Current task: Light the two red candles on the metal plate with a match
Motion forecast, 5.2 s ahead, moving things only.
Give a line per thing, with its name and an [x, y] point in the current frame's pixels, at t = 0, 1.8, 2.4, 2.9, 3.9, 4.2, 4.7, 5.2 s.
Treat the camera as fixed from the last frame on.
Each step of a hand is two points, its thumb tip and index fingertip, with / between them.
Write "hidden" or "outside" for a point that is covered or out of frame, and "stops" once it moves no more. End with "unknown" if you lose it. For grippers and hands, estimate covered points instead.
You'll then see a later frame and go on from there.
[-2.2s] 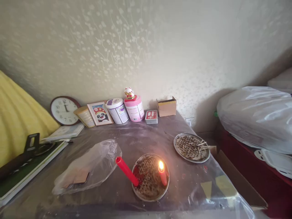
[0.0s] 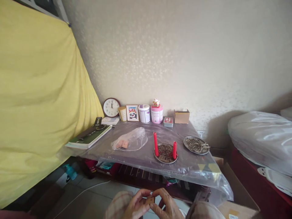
small tan matchbox: [150, 200] [146, 194] [148, 190] [148, 189] [148, 187] [146, 190] [150, 204] [151, 210]
right hand: [151, 203]/[151, 200] [148, 205]/[148, 189] [151, 201]/[150, 186] [150, 199]/[150, 184] [149, 198]/[150, 180] [148, 200]/[150, 180] [156, 190]/[156, 194] [156, 192]/[156, 198]

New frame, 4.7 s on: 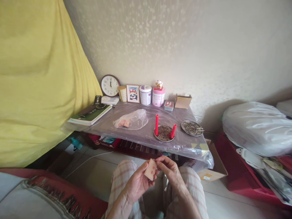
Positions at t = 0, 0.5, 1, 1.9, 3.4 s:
small tan matchbox: [151, 170] [151, 173] [151, 174] [151, 173] [149, 177]
left hand: [148, 163]/[154, 163] [148, 165]/[155, 166] [149, 166]/[155, 168] [148, 166]/[156, 168] [147, 167]/[154, 174]
right hand: [157, 161]/[156, 163] [157, 162]/[156, 166] [156, 163]/[156, 167] [155, 162]/[156, 165] [154, 166]/[152, 170]

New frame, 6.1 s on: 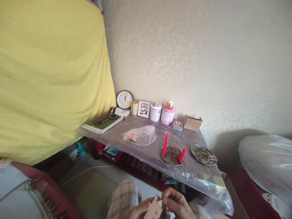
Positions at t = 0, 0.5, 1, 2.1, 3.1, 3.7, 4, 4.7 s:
small tan matchbox: hidden [152, 205] [151, 194] [152, 197] [157, 195] [154, 196] [152, 193] [155, 192]
wooden matchstick: [161, 200] [169, 184] hidden hidden hidden hidden [175, 185] [172, 187]
right hand: [164, 199]/[165, 202] [176, 185]/[178, 186] unknown

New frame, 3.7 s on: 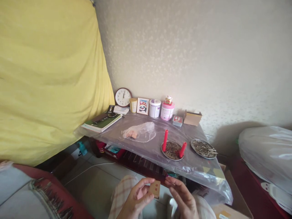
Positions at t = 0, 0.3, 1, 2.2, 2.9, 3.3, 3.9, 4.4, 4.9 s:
small tan matchbox: [155, 189] [153, 186] [155, 186] [156, 181] [155, 178] [158, 170] [161, 167] [158, 170] [159, 167]
wooden matchstick: hidden [175, 178] [172, 180] [164, 179] [162, 177] [164, 167] [171, 164] [175, 162] [167, 166]
left hand: [152, 194]/[154, 182] [150, 191]/[152, 180] [154, 191]/[156, 181] [154, 184]/[157, 176] [155, 181]/[156, 174] [157, 170]/[159, 166] [159, 168]/[159, 166] stops
right hand: [171, 188]/[170, 179] [182, 183]/[181, 178] [178, 182]/[177, 181] [166, 191]/[164, 182] [165, 184]/[161, 181] [171, 175]/[166, 170] [172, 171]/[167, 169] [178, 165]/[177, 163] [174, 173]/[171, 171]

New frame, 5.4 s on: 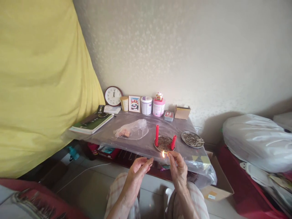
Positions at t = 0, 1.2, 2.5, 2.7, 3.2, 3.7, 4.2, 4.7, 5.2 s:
small tan matchbox: [150, 162] [141, 173] stops
wooden matchstick: [166, 153] [167, 147] [162, 130] [162, 129] [162, 127] stops
left hand: [148, 162]/[148, 159] [136, 171]/[140, 169] stops
right hand: [170, 154]/[168, 155] [172, 150]/[173, 151] [166, 131]/[166, 133] [165, 130]/[166, 132] [165, 128]/[165, 130] stops

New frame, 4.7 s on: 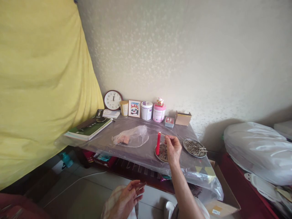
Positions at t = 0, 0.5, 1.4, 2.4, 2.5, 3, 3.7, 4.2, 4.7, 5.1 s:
wooden matchstick: [163, 134] [164, 135] [181, 140] [173, 137] [169, 135] [164, 134] [166, 135] [181, 143] [183, 147] [182, 146]
right hand: [166, 136]/[167, 138] [167, 136]/[167, 138] [186, 144]/[186, 145] [177, 139]/[177, 141] [173, 137]/[173, 139] [167, 135]/[166, 137] [170, 137]/[170, 139] [185, 145]/[185, 147] [187, 149]/[186, 150] [186, 149]/[185, 150]

